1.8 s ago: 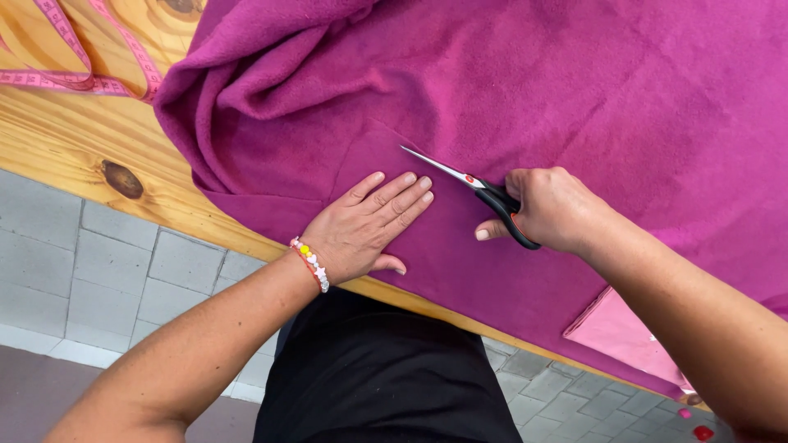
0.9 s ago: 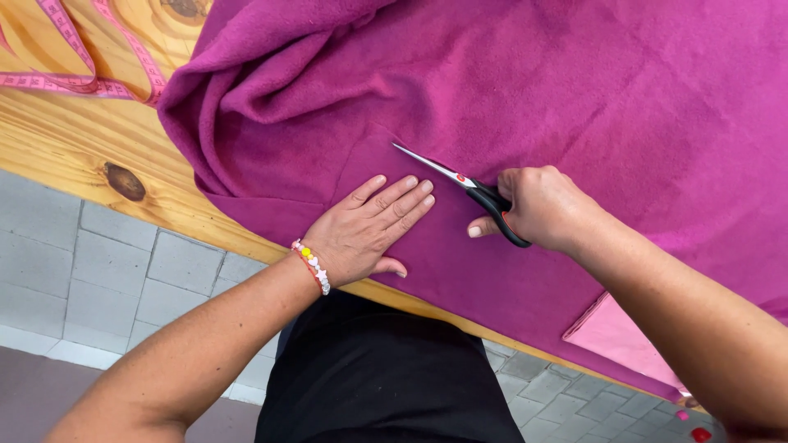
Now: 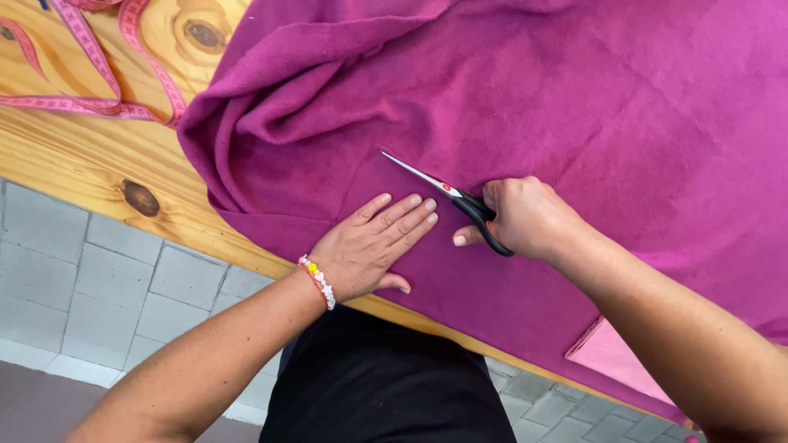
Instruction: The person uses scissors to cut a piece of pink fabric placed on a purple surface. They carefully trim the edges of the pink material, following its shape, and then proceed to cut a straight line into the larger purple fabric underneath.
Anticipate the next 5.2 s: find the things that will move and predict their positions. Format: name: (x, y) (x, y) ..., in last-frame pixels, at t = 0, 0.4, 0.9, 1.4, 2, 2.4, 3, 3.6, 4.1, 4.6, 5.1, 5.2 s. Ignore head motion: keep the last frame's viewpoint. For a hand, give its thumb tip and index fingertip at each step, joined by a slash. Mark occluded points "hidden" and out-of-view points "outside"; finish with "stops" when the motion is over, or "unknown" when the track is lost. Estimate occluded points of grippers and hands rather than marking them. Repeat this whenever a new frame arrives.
black and red handled scissors: (452, 192) (444, 186) (438, 184) (493, 224) (347, 351) (312, 338) (318, 313) (321, 300) stops
left hand: (408, 294)/(436, 219) (408, 294)/(434, 219) (410, 295)/(435, 220) (409, 295)/(436, 221) (306, 246)/(338, 240) (309, 276)/(317, 267) (317, 276)/(318, 271) (312, 281)/(320, 274) (320, 273)/(325, 268) (316, 277)/(322, 271) stops
right hand: (457, 241)/(500, 225) (447, 236)/(490, 220) (445, 232)/(485, 214) (496, 281)/(534, 269) (313, 388)/(332, 394) (272, 371)/(288, 370) (280, 338)/(295, 337) (280, 326)/(297, 332) (279, 329)/(297, 334) (279, 334)/(297, 333) (284, 326)/(298, 326) (283, 327)/(298, 326)

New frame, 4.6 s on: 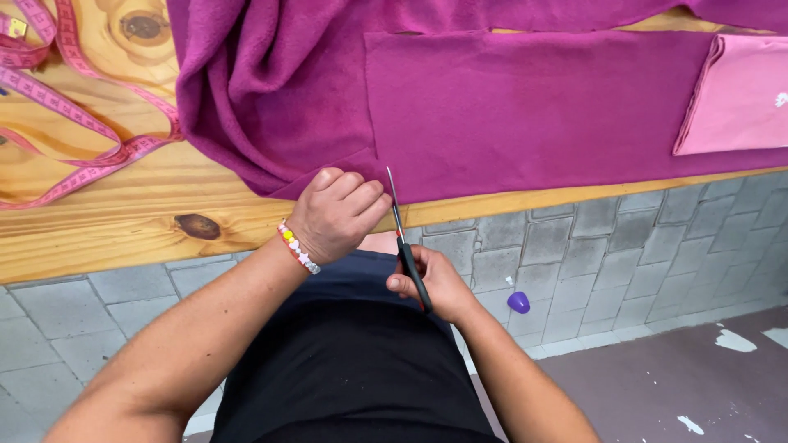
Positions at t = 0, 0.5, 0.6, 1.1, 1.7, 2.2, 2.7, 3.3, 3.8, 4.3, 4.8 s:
black and red handled scissors: (401, 237) (401, 235) (400, 235) (401, 233) (401, 233) (395, 224) (397, 220) (397, 212) (393, 202) (394, 195) (392, 190)
left hand: (385, 201)/(387, 197) (388, 201)/(385, 200) (388, 201)/(383, 200) (387, 202)/(384, 199) (381, 203)/(380, 199) (380, 204)/(381, 198) (376, 203)/(378, 199) (374, 203)/(377, 199) (369, 235)/(377, 198) (372, 228)/(377, 199) (374, 223)/(377, 198)
right hand: (382, 283)/(397, 276) (382, 275)/(394, 271) (382, 276)/(394, 271) (382, 275)/(397, 273) (381, 271)/(397, 271) (378, 265)/(392, 265) (378, 259)/(393, 264) (377, 252)/(392, 264) (374, 243)/(386, 256) (375, 236)/(389, 252) (371, 228)/(389, 249)

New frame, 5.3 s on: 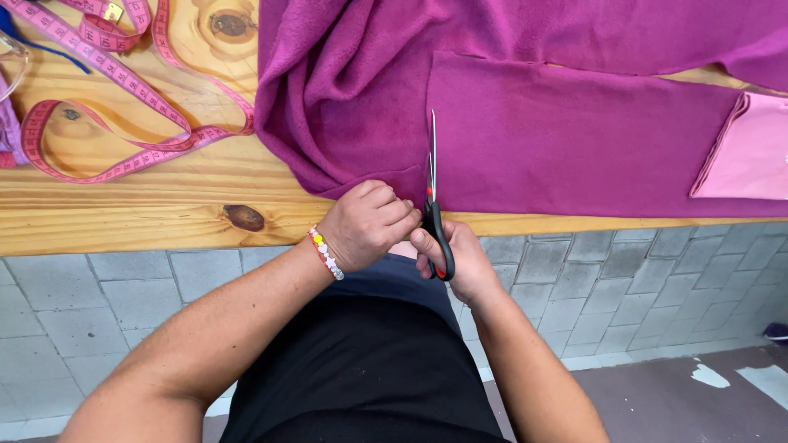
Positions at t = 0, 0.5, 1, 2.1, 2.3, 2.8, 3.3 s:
black and red handled scissors: (431, 194) (432, 187) (434, 180) (435, 166) (436, 162) (438, 153) (439, 146)
left hand: (419, 234)/(418, 212) (419, 224)/(417, 214) (414, 220)/(414, 216) (411, 219)/(404, 223) (412, 221)/(405, 223) stops
right hand: (409, 229)/(419, 253) (415, 223)/(419, 247) (419, 215)/(422, 239) (420, 196)/(420, 227) (420, 194)/(423, 224) (423, 183)/(422, 216) (426, 175)/(423, 208)

